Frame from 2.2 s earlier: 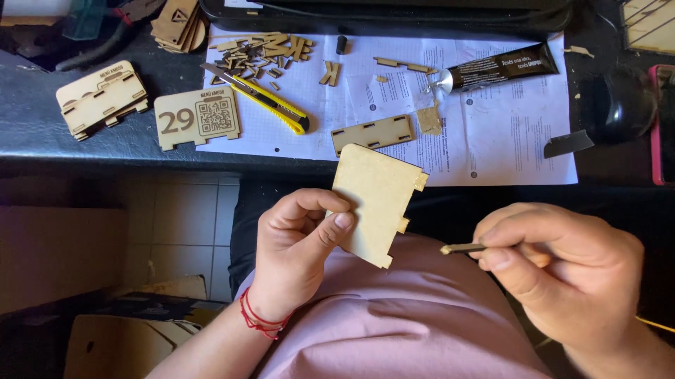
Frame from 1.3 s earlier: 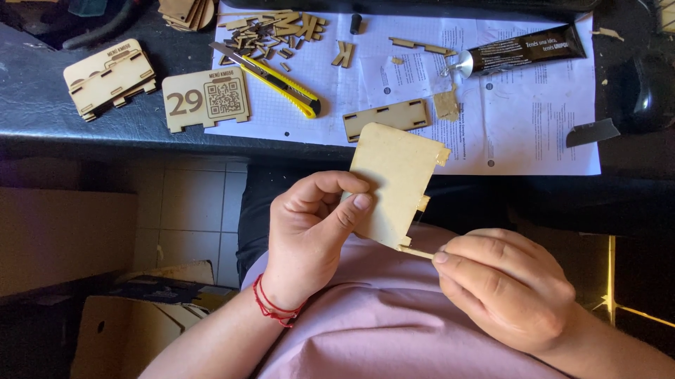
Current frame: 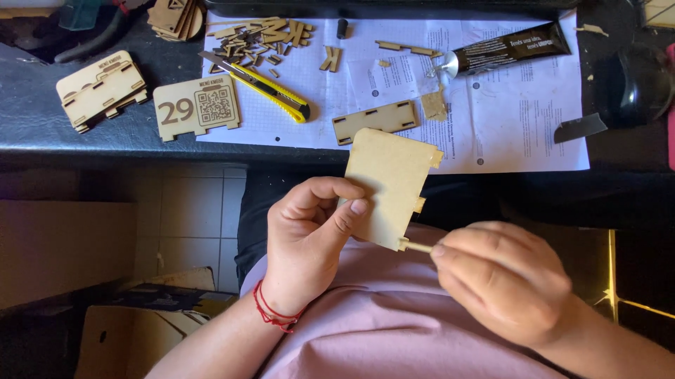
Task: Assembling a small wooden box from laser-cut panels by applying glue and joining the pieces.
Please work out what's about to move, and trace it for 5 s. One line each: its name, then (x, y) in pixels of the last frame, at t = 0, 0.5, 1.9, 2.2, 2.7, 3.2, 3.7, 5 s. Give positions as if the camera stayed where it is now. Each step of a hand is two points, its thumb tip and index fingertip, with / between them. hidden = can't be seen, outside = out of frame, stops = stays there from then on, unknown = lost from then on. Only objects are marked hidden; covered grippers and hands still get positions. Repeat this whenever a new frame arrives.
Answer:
tabbed wooden panel engraved KM 656: (389, 187) (384, 190) (405, 214) (404, 216) (403, 220) (397, 221) (395, 223) (393, 229)
thin wooden glue applicator stick: (423, 247) (431, 264) (442, 253) (434, 262) (439, 247) (430, 254) (433, 251) (441, 251)
left hand: (363, 203)/(359, 198) (356, 202)/(353, 194) (387, 216)/(383, 212) (386, 219)/(385, 216) (388, 223)/(385, 221) (385, 223)/(382, 218) (384, 225)/(380, 221) (382, 232)/(381, 228)
right hand: (434, 258)/(442, 256) (447, 278)/(446, 262) (462, 263)/(463, 260) (461, 280)/(454, 267) (453, 259)/(462, 247) (445, 268)/(448, 255) (450, 264)/(451, 254) (474, 278)/(458, 256)

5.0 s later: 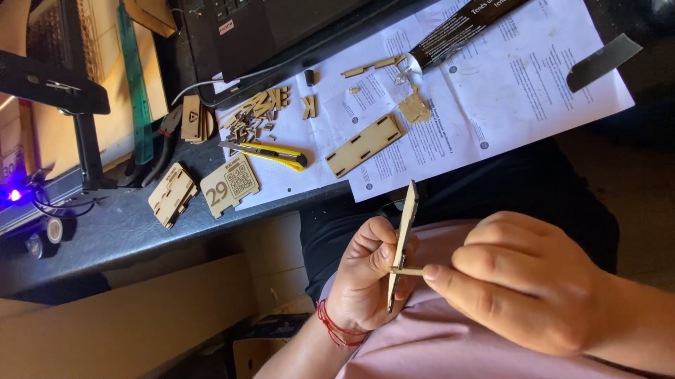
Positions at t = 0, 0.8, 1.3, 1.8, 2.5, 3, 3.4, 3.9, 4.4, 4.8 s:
tabbed wooden panel engraved KM 656: (402, 244) (374, 235) (372, 239) (373, 240) (377, 235) (380, 226) (377, 231) stops
thin wooden glue applicator stick: (413, 272) (437, 98) (416, 87) (410, 86) (411, 27) outside outside outside outside outside
left hand: (390, 251)/(391, 246) (366, 241)/(363, 237) (360, 245)/(360, 240) (360, 246)/(361, 239) (364, 240)/(365, 235) (368, 229)/(367, 224) (365, 235)/(366, 229) (363, 236)/(365, 231) stops
right hand: (452, 292)/(433, 272) (461, 104)/(457, 111) (440, 87)/(444, 111) (433, 84)/(429, 104) (430, 27)/(433, 20) outside outside unknown

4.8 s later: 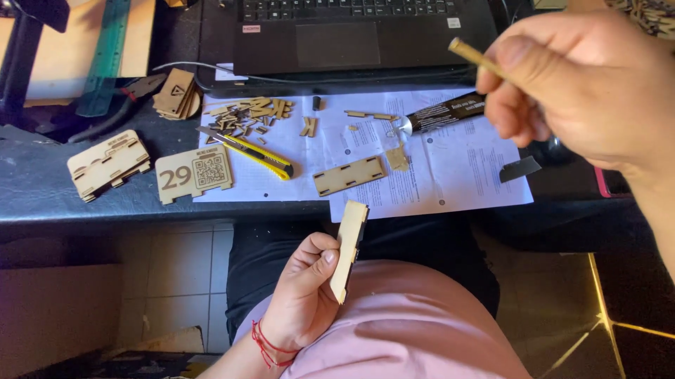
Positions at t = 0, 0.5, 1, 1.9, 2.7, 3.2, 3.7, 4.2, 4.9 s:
tabbed wooden panel engraved KM 656: (348, 251) (345, 251) (348, 249) (351, 250) (349, 250) (349, 248) (319, 228) (257, 225) (250, 116)
thin wooden glue applicator stick: (480, 59) (455, 67) (393, 237) (377, 249) (382, 229) (427, 196) (420, 167) (414, 146) (411, 142)
left hand: (334, 254)/(333, 251) (330, 255)/(329, 248) (333, 255)/(335, 253) (336, 256)/(338, 253) (336, 255)/(336, 253) (336, 253)/(337, 252) (306, 241)/(304, 237) (237, 243)/(232, 233) (172, 196)/(212, 120)
right hand: (492, 47)/(483, 93) (470, 67)/(470, 96) (405, 241)/(405, 232) (390, 254)/(391, 247) (396, 231)/(400, 228) (434, 201)/(444, 195) (475, 56)/(469, 86) (419, 149)/(417, 141) (435, 141)/(436, 132)

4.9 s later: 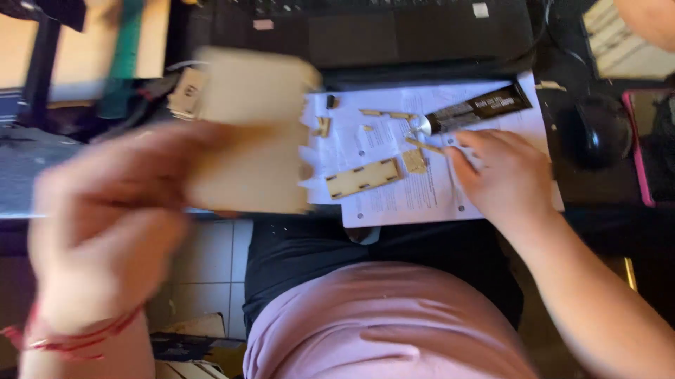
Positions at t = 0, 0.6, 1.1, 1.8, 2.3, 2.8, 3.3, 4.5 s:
tabbed wooden panel engraved KM 656: (253, 132) (391, 179) (393, 158) (363, 173) (359, 180) (358, 182) (358, 183) (362, 188)
left hand: (175, 216)/(214, 137) (393, 154)/(337, 150) (324, 142)/(338, 147) (330, 174)/(335, 171) (326, 188)/(329, 180) (326, 188)/(328, 182) (325, 190)/(326, 186) (341, 196)/(322, 206)
right hand: (454, 146)/(456, 137) (406, 153)/(389, 124) (434, 101)/(432, 99) (398, 164)/(383, 156) (388, 175)/(372, 165) (388, 176)/(371, 166) (391, 178)/(371, 168) (404, 177)/(377, 180)

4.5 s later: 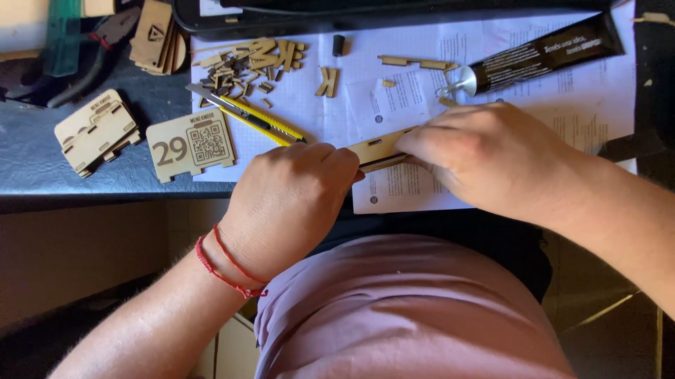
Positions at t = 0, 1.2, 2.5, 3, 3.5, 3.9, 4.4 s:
tabbed wooden panel engraved KM 656: (382, 162) (363, 133) (386, 319) (348, 301) (364, 326) (366, 335) (348, 270)
slotted wooden base strip: (380, 147) (398, 100) (341, 288) (333, 257) (357, 281) (359, 289) (344, 231)
left hand: (354, 172)/(330, 186) (335, 147)/(322, 153) outside/(383, 258) outside/(291, 248) outside/(314, 256) outside/(320, 268) (316, 370)/(289, 184)
right hand: (437, 147)/(402, 152) (442, 188)/(436, 180) outside/(370, 241) (375, 335)/(404, 203) (406, 376)/(481, 241) outside/(478, 265) (392, 340)/(447, 205)

